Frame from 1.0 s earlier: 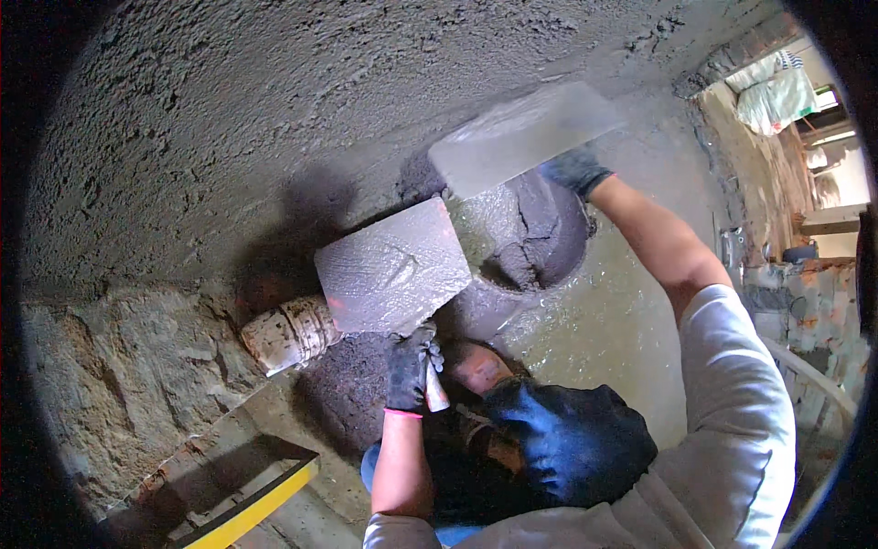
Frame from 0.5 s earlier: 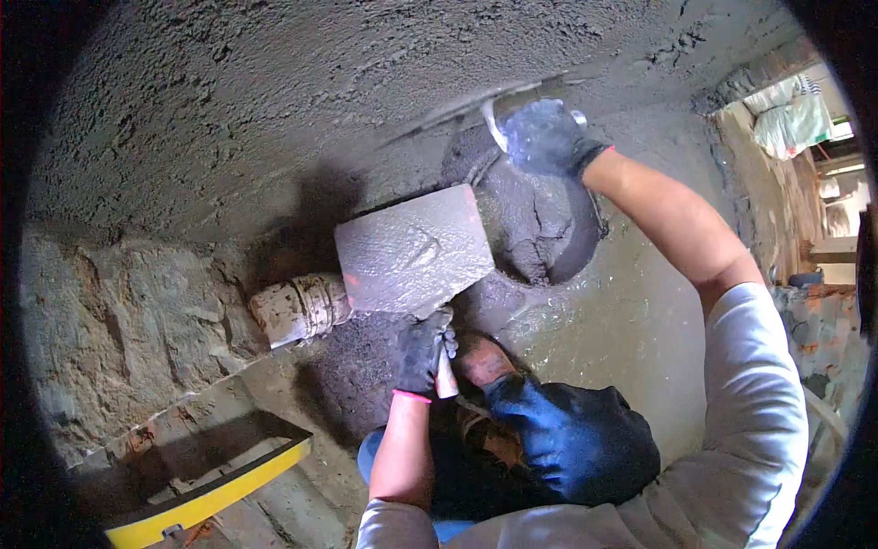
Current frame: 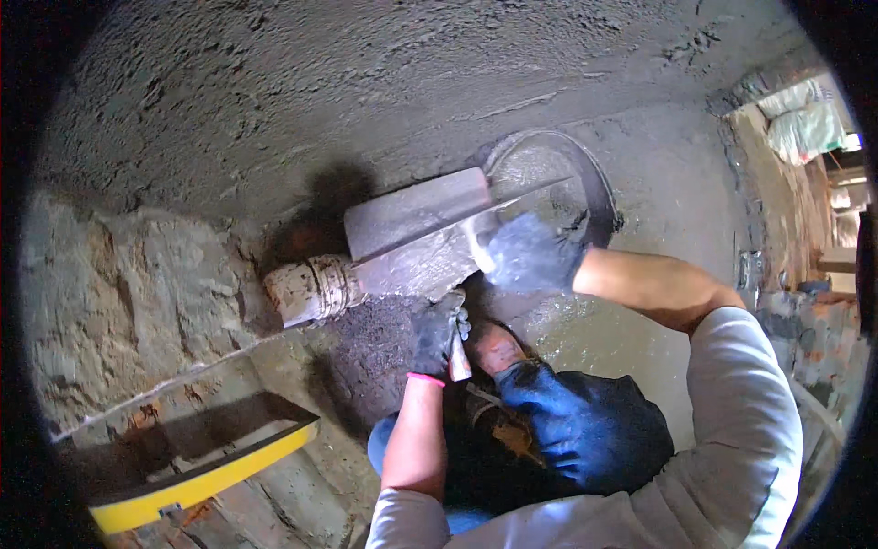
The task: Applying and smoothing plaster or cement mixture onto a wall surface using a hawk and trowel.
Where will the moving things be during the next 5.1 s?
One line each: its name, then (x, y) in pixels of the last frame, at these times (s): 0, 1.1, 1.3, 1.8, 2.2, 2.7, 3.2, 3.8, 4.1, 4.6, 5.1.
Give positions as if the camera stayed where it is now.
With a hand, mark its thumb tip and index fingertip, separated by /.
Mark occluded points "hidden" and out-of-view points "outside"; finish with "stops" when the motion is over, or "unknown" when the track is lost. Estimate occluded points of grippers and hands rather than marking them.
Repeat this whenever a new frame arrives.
flat plastering hawk with handle: (418, 236) (414, 257) (405, 257) (410, 247) (435, 249) (409, 265) (416, 256) (403, 264) (398, 261) (395, 256) (492, 296)
long steel plastering trowel: (464, 222) (450, 92) (451, 153) (436, 234) (541, 218) (445, 129) (393, 67) (298, 148) (355, 63) (516, 199) (591, 161)
left hand: (462, 296)/(462, 299) (456, 314)/(455, 313) (451, 309)/(451, 307) (457, 317)/(447, 313) (446, 324)/(437, 325) (447, 322)/(446, 325) (454, 312)/(453, 319) (444, 314)/(445, 322) (441, 315)/(443, 325) (421, 316)/(424, 316) (465, 361)/(462, 351)
right hand: (504, 238)/(503, 224) (489, 127)/(464, 96) (499, 196)/(485, 172) (469, 279)/(459, 257) (543, 237)/(526, 207) (469, 158)/(472, 151) (433, 127)/(440, 111) (329, 178)/(315, 149) (400, 141)/(392, 134) (549, 284)/(543, 264) (583, 177)/(579, 167)

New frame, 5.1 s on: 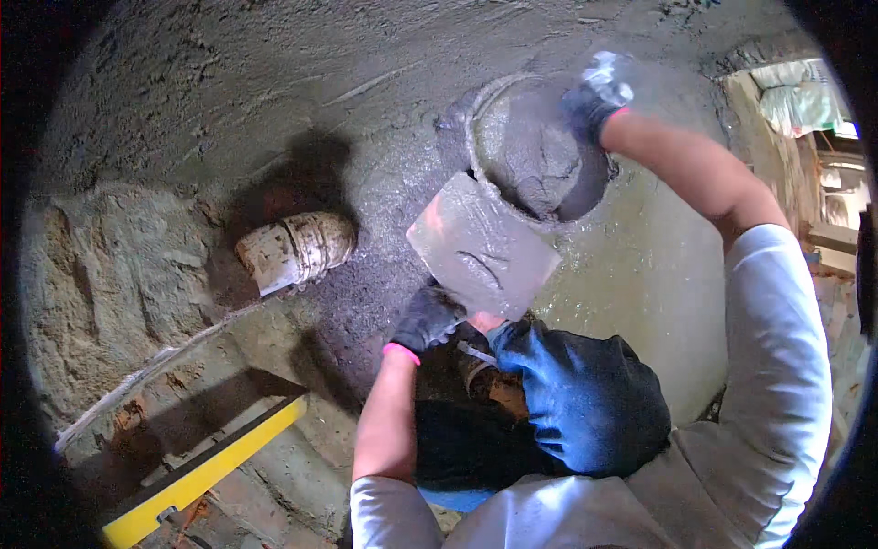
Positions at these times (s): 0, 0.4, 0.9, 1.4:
long steel plastering trowel: (583, 110) (564, 146) (604, 108) (529, 190)
left hand: (456, 319)/(452, 309) (470, 309)/(469, 292) (465, 312)/(464, 296) (455, 304)/(454, 287)
right hand: (575, 126)/(570, 116) (571, 201)/(566, 180) (596, 146)/(597, 135) (569, 218)/(578, 191)

